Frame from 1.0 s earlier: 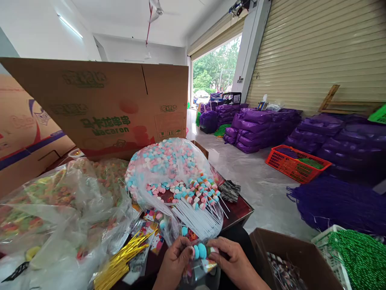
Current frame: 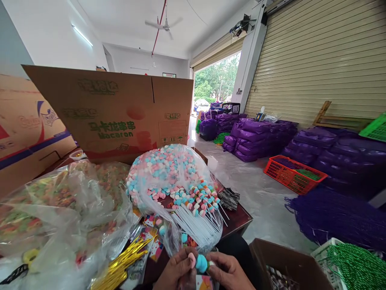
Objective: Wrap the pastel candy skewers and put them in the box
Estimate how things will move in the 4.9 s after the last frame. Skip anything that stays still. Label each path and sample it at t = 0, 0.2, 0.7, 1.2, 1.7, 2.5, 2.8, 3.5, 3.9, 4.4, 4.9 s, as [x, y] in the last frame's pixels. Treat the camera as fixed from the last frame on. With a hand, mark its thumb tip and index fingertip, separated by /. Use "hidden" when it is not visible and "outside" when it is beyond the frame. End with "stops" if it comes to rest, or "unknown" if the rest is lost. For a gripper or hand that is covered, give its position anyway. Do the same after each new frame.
pastel candy skewer: [201, 263] [202, 262] [198, 262] [196, 262] [200, 266] [200, 263] [198, 261] [207, 237] [209, 235] [214, 234] [214, 227]
clear printed candy wrapper: [203, 283] [203, 279] [197, 277] [195, 278] [199, 281] [199, 278] [199, 275] [195, 259] [194, 263] [195, 265] [184, 242]
left hand: [192, 257]/[194, 261] [190, 257]/[191, 263] [188, 256]/[194, 260] [183, 258]/[187, 262] [190, 262]/[197, 265] [188, 259]/[194, 264] [188, 259]/[192, 263] [183, 239]/[190, 242] [191, 254]/[191, 259] [193, 257]/[195, 260] [175, 245]/[178, 245]
right hand: [209, 268]/[203, 272] [211, 265]/[206, 267] [205, 266]/[204, 271] [201, 263]/[200, 266] [203, 265]/[204, 271] [204, 265]/[204, 269] [204, 266]/[200, 266] [205, 246]/[199, 239] [202, 248]/[200, 237] [203, 237]/[205, 233] [215, 236]/[210, 231]

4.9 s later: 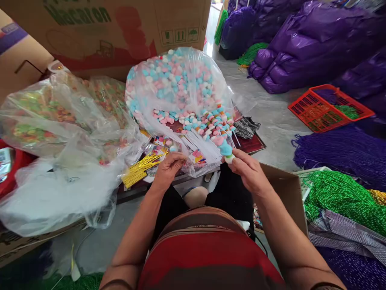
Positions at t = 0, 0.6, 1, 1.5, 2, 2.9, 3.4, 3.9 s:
pastel candy skewer: [226, 151] [223, 149] [211, 152] [228, 161] [230, 163] [217, 161] [210, 162] [197, 145]
clear printed candy wrapper: [192, 160] [200, 162] [205, 169] [194, 156] [206, 161] [204, 159] [201, 161] [184, 133]
left hand: [184, 161]/[186, 161] [190, 162]/[193, 162] [195, 167]/[200, 167] [184, 158]/[186, 157] [195, 161]/[198, 161] [194, 158]/[196, 158] [194, 155]/[197, 156] [198, 141]/[194, 120]
right hand: [227, 158]/[221, 153] [215, 160]/[213, 150] [205, 169]/[202, 157] [226, 162]/[219, 158] [237, 165]/[229, 160] [230, 162]/[223, 156] [228, 163]/[223, 163] [213, 161]/[211, 163]

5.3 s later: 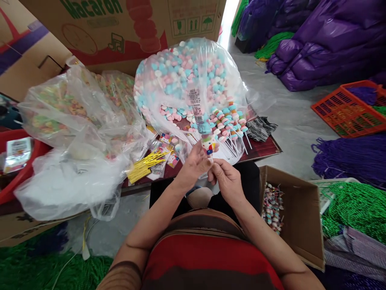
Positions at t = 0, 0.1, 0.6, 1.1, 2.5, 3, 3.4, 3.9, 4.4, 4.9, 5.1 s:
pastel candy skewer: [207, 139] [198, 141] [195, 142] [195, 136] [210, 139] [208, 142] [204, 143] [228, 147] [202, 160] [193, 151] [193, 148]
clear printed candy wrapper: [202, 125] [189, 130] [189, 133] [193, 126] [212, 130] [211, 133] [206, 137] [231, 145] [201, 157] [189, 144] [188, 140]
right hand: [212, 163]/[206, 167] [210, 163]/[208, 164] [206, 164]/[201, 173] [255, 135]/[252, 129] [214, 150]/[210, 152] [212, 153]/[206, 156] [210, 160]/[207, 160] [222, 143]/[219, 138] [199, 169]/[200, 171] [203, 167]/[204, 172] [204, 167]/[203, 168]

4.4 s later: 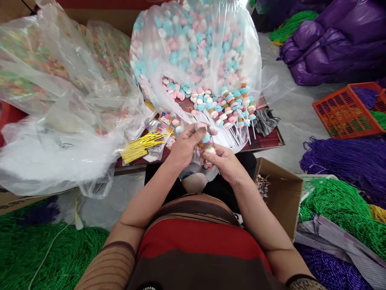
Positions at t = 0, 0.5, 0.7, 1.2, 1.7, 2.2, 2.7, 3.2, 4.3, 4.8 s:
pastel candy skewer: [207, 145] [198, 134] [197, 130] [208, 127] [198, 129] [205, 128] [232, 150] [201, 139] [133, 125] [172, 129]
clear printed candy wrapper: [206, 142] [194, 126] [193, 121] [206, 118] [194, 120] [205, 116] [237, 143] [206, 134] [129, 116] [173, 121]
left hand: [206, 123]/[206, 127] [200, 121]/[200, 120] [206, 132]/[208, 128] [209, 137]/[203, 147] [196, 125]/[210, 129] [215, 137]/[220, 145] [233, 166]/[228, 175] [196, 152]/[198, 160] [139, 128]/[144, 139] [177, 136]/[176, 142]
right hand: [202, 154]/[202, 157] [207, 152]/[205, 158] [208, 152]/[204, 154] [209, 153]/[207, 161] [207, 154]/[206, 164] [205, 161]/[206, 170] [231, 151]/[226, 141] [190, 143]/[192, 139] [183, 132]/[181, 135] [185, 141]/[183, 144]

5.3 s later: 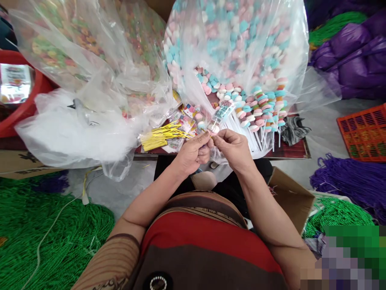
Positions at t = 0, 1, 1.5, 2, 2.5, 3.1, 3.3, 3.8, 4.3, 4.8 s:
pastel candy skewer: [216, 123] [220, 120] [222, 120] [214, 152] [237, 127] [215, 137] [213, 138] [254, 151] [293, 203] hidden
clear printed candy wrapper: [221, 115] [225, 111] [225, 111] [213, 155] [230, 127] [212, 139] [214, 135] [250, 144] [291, 202] hidden
left hand: [210, 128]/[209, 146] [216, 124]/[212, 137] [220, 128]/[217, 137] [219, 139]/[217, 142] [223, 148]/[230, 148] [207, 119]/[212, 149] [215, 127]/[211, 144] [251, 154]/[232, 163] [249, 159]/[240, 168] [192, 135]/[193, 136]
right hand: [210, 135]/[212, 139] [220, 135]/[215, 137] [222, 134]/[219, 136] [223, 141]/[220, 146] [257, 130]/[254, 135] [231, 140]/[227, 144] [219, 149]/[216, 151] [270, 167]/[259, 168] [303, 203]/[304, 206] [240, 155]/[232, 152]

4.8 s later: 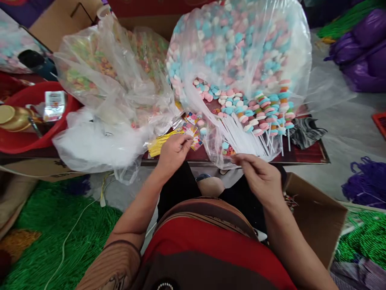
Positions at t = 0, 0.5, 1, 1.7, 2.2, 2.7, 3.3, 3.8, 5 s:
clear printed candy wrapper: [189, 126] [189, 126] [191, 121] [224, 130] [233, 144] [240, 149] [231, 139] [219, 128] [228, 145]
pastel candy skewer: hidden hidden hidden hidden hidden hidden hidden [280, 107] [262, 150]
left hand: [192, 141]/[195, 142] [191, 124]/[186, 123] [192, 123]/[189, 122] [221, 127]/[225, 124] [233, 143]/[221, 150] [236, 153]/[221, 158] [223, 137]/[214, 147] [211, 131]/[208, 133] [215, 142]/[217, 143]
right hand: [241, 160]/[233, 157] [214, 144]/[206, 144] [218, 146]/[210, 145] [227, 125]/[229, 122] [241, 144]/[242, 139] [242, 150]/[238, 154] [267, 122]/[259, 127] [280, 116]/[275, 117] [293, 161]/[287, 161]

